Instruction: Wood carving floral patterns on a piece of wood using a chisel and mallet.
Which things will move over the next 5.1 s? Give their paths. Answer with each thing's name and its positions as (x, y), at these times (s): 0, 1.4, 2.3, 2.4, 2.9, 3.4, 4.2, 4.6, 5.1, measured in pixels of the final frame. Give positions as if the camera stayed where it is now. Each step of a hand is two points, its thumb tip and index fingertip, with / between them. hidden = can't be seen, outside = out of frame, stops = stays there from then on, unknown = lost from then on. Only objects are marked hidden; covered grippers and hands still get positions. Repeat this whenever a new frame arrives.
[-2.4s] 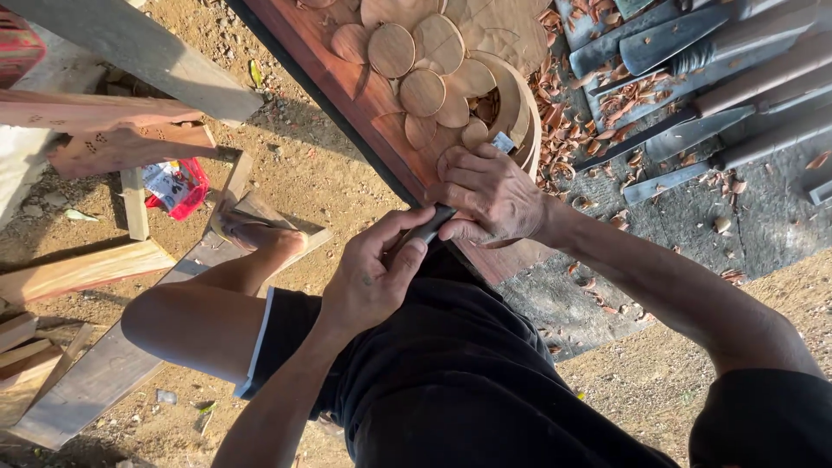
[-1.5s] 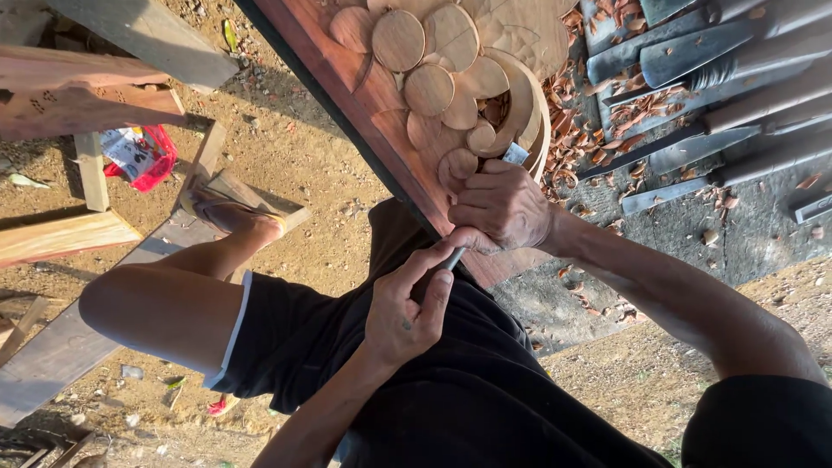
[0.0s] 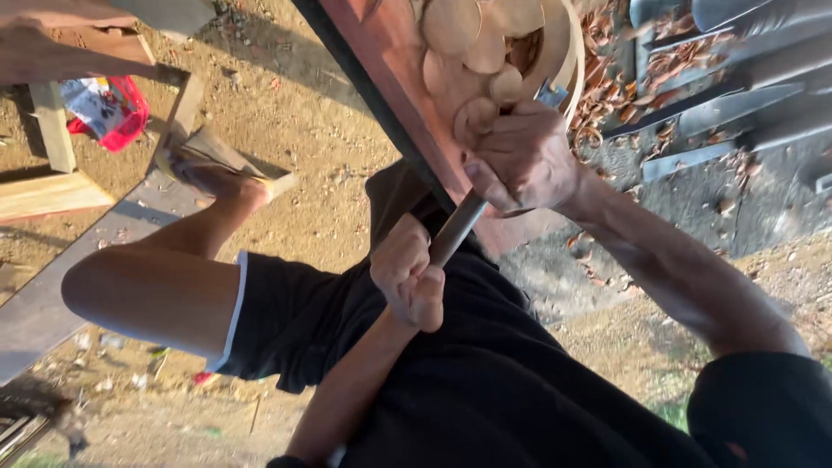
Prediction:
flat chisel with dark handle: (489, 190) (479, 171) (503, 165) (505, 163) (495, 181) (492, 169) (511, 161) (512, 147) (511, 160)
left hand: (422, 280)/(399, 289) (446, 215)/(450, 191) (483, 214)/(479, 198) (486, 213)/(483, 196) (465, 223)/(468, 204) (461, 219)/(464, 192) (488, 211)/(489, 191) (499, 208)/(498, 198) (500, 215)/(501, 201)
right hand: (469, 165)/(492, 172) (458, 205)/(462, 170) (466, 171)/(497, 173) (467, 172)/(497, 173) (464, 194)/(490, 178) (472, 207)/(475, 171) (472, 164)/(504, 167) (481, 175)/(510, 165) (485, 182)/(475, 168)

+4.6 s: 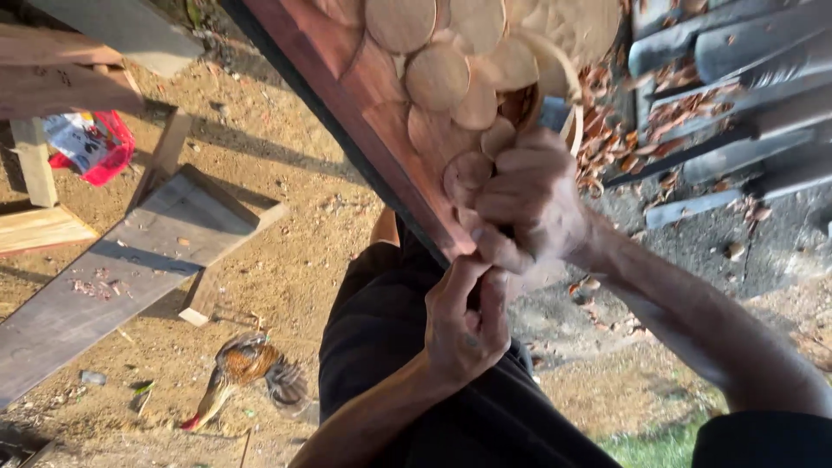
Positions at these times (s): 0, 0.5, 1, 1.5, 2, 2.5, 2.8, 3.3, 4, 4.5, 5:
flat chisel with dark handle: (512, 205) (511, 221) (485, 236) (492, 229) (501, 218) (518, 206) (523, 196) (523, 168) (484, 238) (494, 234) (507, 212)
left hand: (497, 273)/(497, 261) (499, 277)/(499, 261) (452, 293)/(455, 262) (458, 283)/(458, 253) (474, 277)/(474, 253) (499, 268)/(498, 257) (512, 258)/(507, 255) (520, 240)/(518, 223) (446, 295)/(458, 256) (469, 290)/(477, 255) (476, 273)/(477, 243)
right hand: (478, 235)/(510, 224) (482, 248)/(471, 230) (480, 302)/(462, 228) (479, 281)/(463, 224) (485, 262)/(475, 218) (482, 248)/(510, 221) (486, 243)/(502, 217) (503, 216)/(497, 199) (471, 288)/(459, 222) (459, 242)/(474, 226) (466, 217)/(473, 204)

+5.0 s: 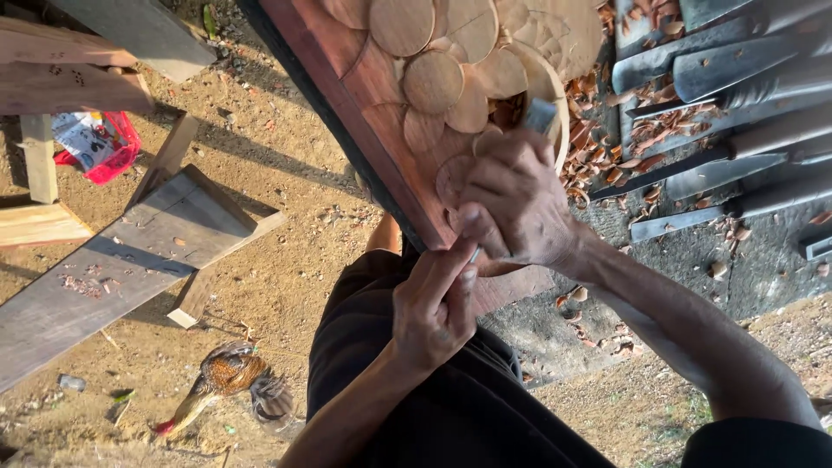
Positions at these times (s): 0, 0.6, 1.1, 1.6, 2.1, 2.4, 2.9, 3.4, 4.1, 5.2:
flat chisel with dark handle: (497, 208) (492, 227) (502, 208) (510, 193) (517, 170) (477, 231) (454, 237) (459, 235) (482, 206) (480, 211)
left hand: (465, 266)/(467, 235) (463, 276)/(469, 246) (480, 263)/(480, 239) (498, 247)/(497, 239) (514, 239)/(513, 224) (444, 284)/(452, 253) (418, 283)/(427, 254) (429, 285)/(437, 254) (453, 259)/(460, 238) (457, 259)/(463, 254)
right hand: (458, 211)/(465, 200) (457, 225)/(471, 220) (468, 209)/(472, 200) (472, 196)/(461, 185) (482, 183)/(488, 183) (448, 249)/(464, 236) (446, 283)/(432, 223) (449, 285)/(436, 229) (444, 222)/(458, 213) (437, 243)/(465, 220)

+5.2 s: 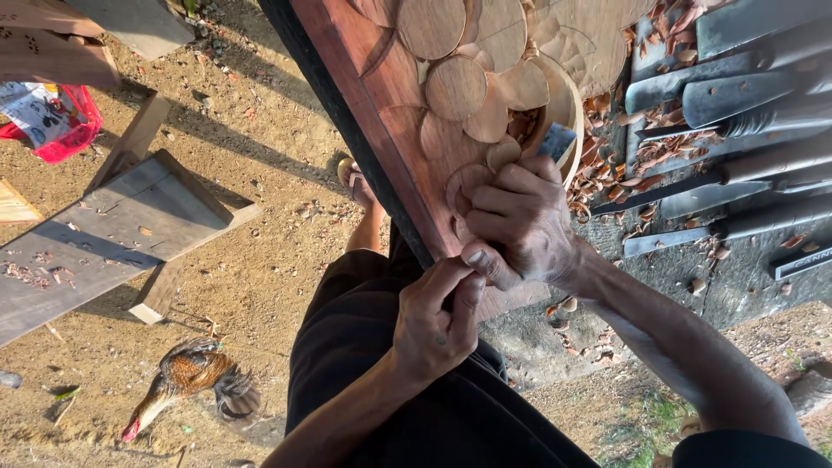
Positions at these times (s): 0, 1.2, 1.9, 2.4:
flat chisel with dark handle: (503, 221) (514, 207) (488, 237) (499, 229)
left hand: (477, 270)/(481, 266) (493, 269)/(494, 260) (456, 291)/(464, 272) (467, 289)/(470, 279)
right hand: (457, 253)/(484, 229) (474, 246)/(489, 230) (453, 273)/(461, 233) (452, 270)/(479, 236)

